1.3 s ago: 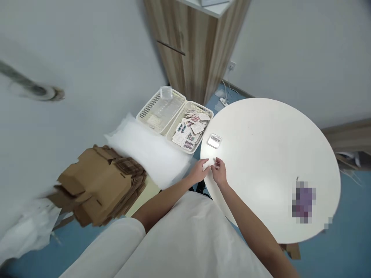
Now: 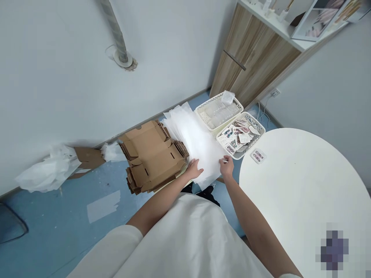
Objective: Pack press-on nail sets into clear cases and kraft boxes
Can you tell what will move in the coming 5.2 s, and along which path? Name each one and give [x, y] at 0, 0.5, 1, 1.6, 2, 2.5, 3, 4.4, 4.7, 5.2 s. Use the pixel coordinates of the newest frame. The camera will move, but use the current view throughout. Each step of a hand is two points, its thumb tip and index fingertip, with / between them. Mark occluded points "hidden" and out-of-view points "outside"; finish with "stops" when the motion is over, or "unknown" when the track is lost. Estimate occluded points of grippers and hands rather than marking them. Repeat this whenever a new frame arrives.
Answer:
clear case of press-on nails: [258, 156] [258, 156] [258, 156] [258, 156] [258, 156] [258, 156] [258, 156] [274, 184] [281, 214] [276, 221]
white foam wrapping sheet: [197, 144] [199, 146] [226, 154] [292, 207] [285, 219] [288, 216] [288, 210] [275, 197] [275, 197] [284, 218]
left hand: [204, 170]/[200, 161] [202, 171]/[200, 162] [218, 168]/[209, 159] [263, 199]/[268, 185] [266, 204]/[266, 188] [270, 221]/[277, 215] [268, 214]/[274, 205] [263, 185]/[270, 179] [269, 214]/[277, 211] [264, 222]/[271, 216]
right hand: [220, 160]/[223, 157] [222, 158]/[221, 156] [252, 171]/[257, 173] [299, 241]/[301, 237] [293, 249]/[288, 242] [277, 238]/[282, 228] [280, 229]/[285, 222] [277, 200]/[278, 190] [286, 232]/[284, 222] [276, 236]/[279, 227]

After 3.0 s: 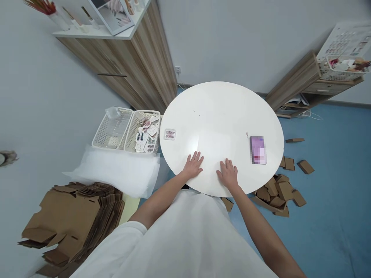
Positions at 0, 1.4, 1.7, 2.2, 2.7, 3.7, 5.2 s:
clear case of press-on nails: [170, 134] [190, 145] [209, 161] [212, 168] [211, 167] hidden hidden
white foam wrapping sheet: [213, 153] [196, 154] [196, 154] [216, 160] [213, 157] [211, 161] [208, 159]
left hand: [203, 169]/[204, 158] [182, 153]/[184, 144] [200, 169]/[205, 162] [205, 177]/[208, 168] [205, 178]/[210, 168] [201, 174]/[207, 172] [202, 163]/[204, 159]
right hand: [219, 170]/[220, 162] [197, 155]/[196, 147] [219, 170]/[215, 164] [219, 178]/[217, 170] [213, 175]/[213, 169] [209, 181]/[208, 170] [215, 163]/[213, 164]

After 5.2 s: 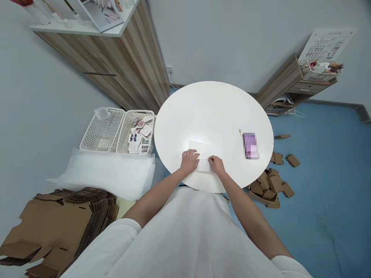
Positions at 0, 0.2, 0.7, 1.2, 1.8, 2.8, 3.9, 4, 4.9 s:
left hand: [198, 161]/[200, 157] [202, 169]/[205, 165] [201, 170]/[205, 164] [201, 172]/[206, 164] [202, 178]/[208, 167] [190, 169]/[185, 161] [200, 177]/[204, 171] [201, 178]/[204, 172] [195, 177]/[201, 164]
right hand: [211, 161]/[208, 162] [211, 161]/[208, 161] [221, 175]/[223, 172] [216, 169]/[217, 167] [209, 171]/[205, 167] [203, 170]/[204, 161] [204, 165]/[204, 163] [204, 165]/[204, 162] [202, 177]/[199, 165]

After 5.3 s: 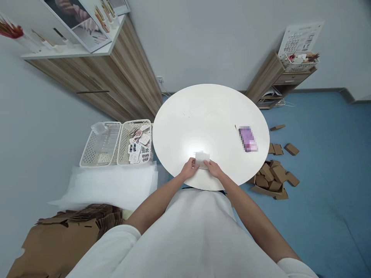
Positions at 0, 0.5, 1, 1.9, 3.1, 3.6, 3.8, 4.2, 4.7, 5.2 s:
clear case of press-on nails: [202, 161] [202, 158] [202, 160] [180, 150] [163, 136] stops
white foam wrapping sheet: [202, 160] [202, 158] [202, 160] [180, 149] [163, 136] stops
left hand: [199, 166]/[198, 162] [198, 162]/[195, 161] [195, 163]/[192, 164] [178, 158]/[175, 152] [163, 149]/[157, 141] [167, 154]/[161, 147] [171, 161]/[170, 155] [179, 192]/[176, 184] [139, 214]/[135, 206] [91, 259]/[87, 258]
right hand: [205, 162]/[204, 165] [208, 163]/[209, 158] [212, 167]/[211, 161] [186, 157]/[185, 150] [169, 145]/[173, 139] [181, 159]/[182, 155] [183, 164]/[183, 161] [183, 175]/[183, 172] [153, 194]/[151, 189] [90, 231]/[74, 229]

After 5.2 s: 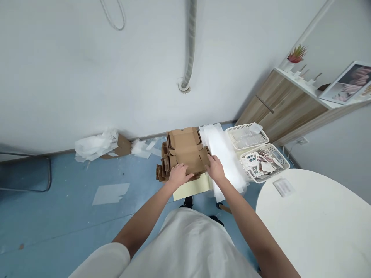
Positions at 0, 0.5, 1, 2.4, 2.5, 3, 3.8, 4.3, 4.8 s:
brown kraft box blank: [187, 151] [186, 151] [187, 147] [210, 151] [223, 153] [298, 223] [323, 271] [327, 268] [320, 265]
left hand: [193, 175]/[189, 168] [193, 176]/[188, 166] [190, 169]/[190, 169] [200, 172]/[193, 157] [202, 168]/[190, 153] [256, 205]/[257, 204] [286, 240]/[286, 234] [286, 264]/[300, 261] [282, 250]/[283, 258]
right hand: [208, 165]/[207, 155] [208, 157]/[207, 154] [213, 152]/[213, 150] [236, 160]/[233, 153] [250, 170]/[247, 162] [335, 277]/[317, 268] outside outside outside

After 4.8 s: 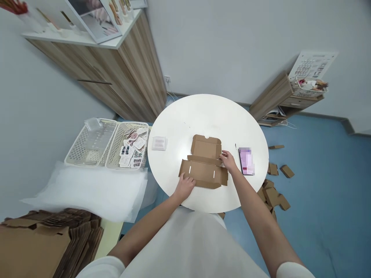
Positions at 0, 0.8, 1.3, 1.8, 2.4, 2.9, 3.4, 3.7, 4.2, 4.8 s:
brown kraft box blank: [205, 162] [204, 162] [203, 161] [196, 162] [193, 164] [192, 166] [191, 167] [191, 167] [192, 167] [195, 168]
left hand: [189, 184]/[195, 185] [196, 184]/[200, 161] [193, 181]/[197, 162] [175, 177]/[172, 167] [181, 178]/[177, 171] [176, 172]/[176, 172] [175, 169]/[175, 171] [176, 173]/[175, 171] [180, 190]/[181, 164] [186, 190]/[185, 164]
right hand: [221, 155]/[222, 151] [220, 158]/[220, 153] [208, 181]/[207, 163] [202, 183]/[201, 164] [195, 186]/[197, 166] [195, 191]/[194, 168] [194, 192]/[192, 176] [194, 192]/[193, 178] [196, 190]/[194, 176] [209, 181]/[215, 173]

